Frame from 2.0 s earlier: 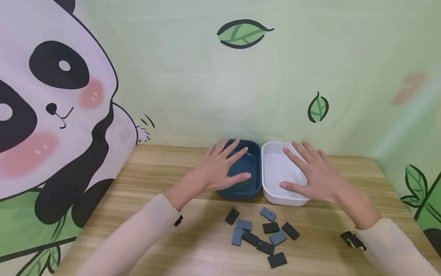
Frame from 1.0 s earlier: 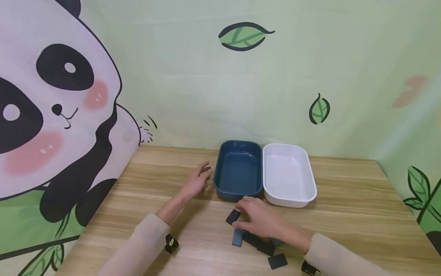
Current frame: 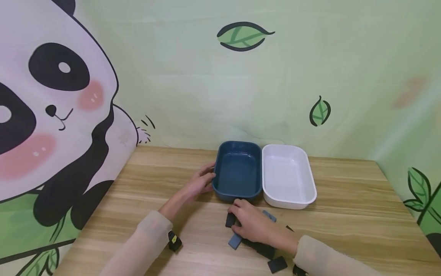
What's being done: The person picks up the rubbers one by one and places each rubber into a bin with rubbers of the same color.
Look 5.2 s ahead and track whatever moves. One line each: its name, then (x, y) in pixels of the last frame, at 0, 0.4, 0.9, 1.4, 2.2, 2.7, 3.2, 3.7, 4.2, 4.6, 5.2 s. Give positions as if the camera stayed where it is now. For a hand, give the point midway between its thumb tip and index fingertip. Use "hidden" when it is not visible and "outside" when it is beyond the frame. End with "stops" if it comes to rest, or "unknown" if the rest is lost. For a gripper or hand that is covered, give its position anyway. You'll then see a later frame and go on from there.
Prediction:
black rectangular rubber: (230, 220) (230, 220) (229, 219) (234, 175) (229, 157) (229, 166) stops
right hand: (227, 214) (226, 214) (225, 213) (231, 173) (226, 156) (226, 162) (225, 161) (240, 171) (265, 216) (269, 224) (260, 226)

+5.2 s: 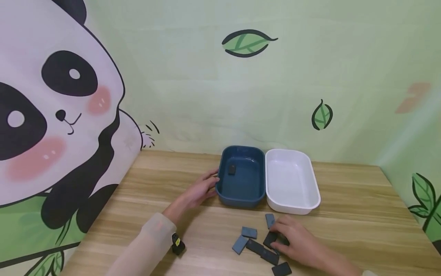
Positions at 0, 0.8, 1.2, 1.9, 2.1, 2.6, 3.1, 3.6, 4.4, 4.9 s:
black rectangular rubber: (270, 239) (267, 240) (268, 238) (261, 194) (252, 177) (245, 164) (244, 168) (244, 171) stops
right hand: (263, 230) (261, 233) (261, 231) (255, 190) (248, 174) (242, 162) (239, 164) (240, 167) (241, 169) (236, 168)

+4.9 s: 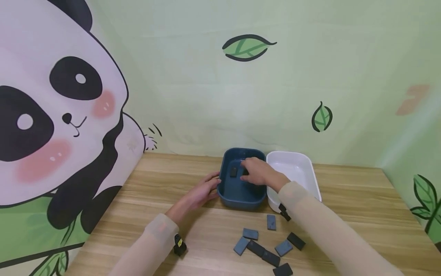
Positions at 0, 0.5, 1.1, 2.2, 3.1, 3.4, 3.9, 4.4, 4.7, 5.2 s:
right hand: (237, 170) (238, 191) (249, 236) (246, 243) (249, 242) stops

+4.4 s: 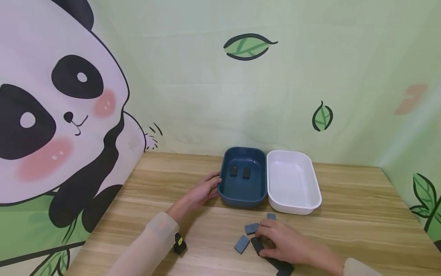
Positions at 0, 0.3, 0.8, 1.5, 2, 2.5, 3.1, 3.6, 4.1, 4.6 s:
black rectangular rubber: (257, 245) (257, 246) (257, 247) (245, 195) (237, 182) (234, 180) stops
right hand: (252, 238) (251, 238) (250, 239) (240, 191) (232, 178) (227, 177) (227, 177) (227, 176) (227, 177) (235, 177)

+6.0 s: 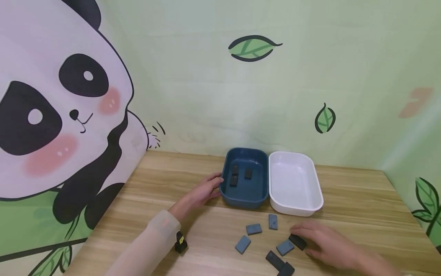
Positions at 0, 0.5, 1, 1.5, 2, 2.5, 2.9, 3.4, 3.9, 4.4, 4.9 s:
black rectangular rubber: (298, 242) (297, 242) (297, 242) (295, 242) (296, 243) (296, 242) (296, 242) (296, 241) (280, 211) (256, 183) (249, 184)
right hand: (288, 233) (289, 234) (288, 236) (287, 234) (287, 235) (287, 236) (287, 235) (287, 235) (274, 206) (252, 180) (244, 180)

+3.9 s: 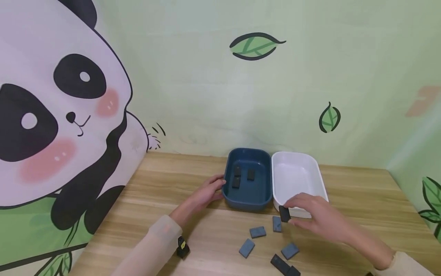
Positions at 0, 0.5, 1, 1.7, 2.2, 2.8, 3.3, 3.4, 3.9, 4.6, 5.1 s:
black rectangular rubber: (285, 214) (258, 185) (251, 185) stops
right hand: (278, 209) (255, 182) (247, 182) (245, 180) (244, 179) (249, 173) (258, 200) (260, 209) (267, 252) stops

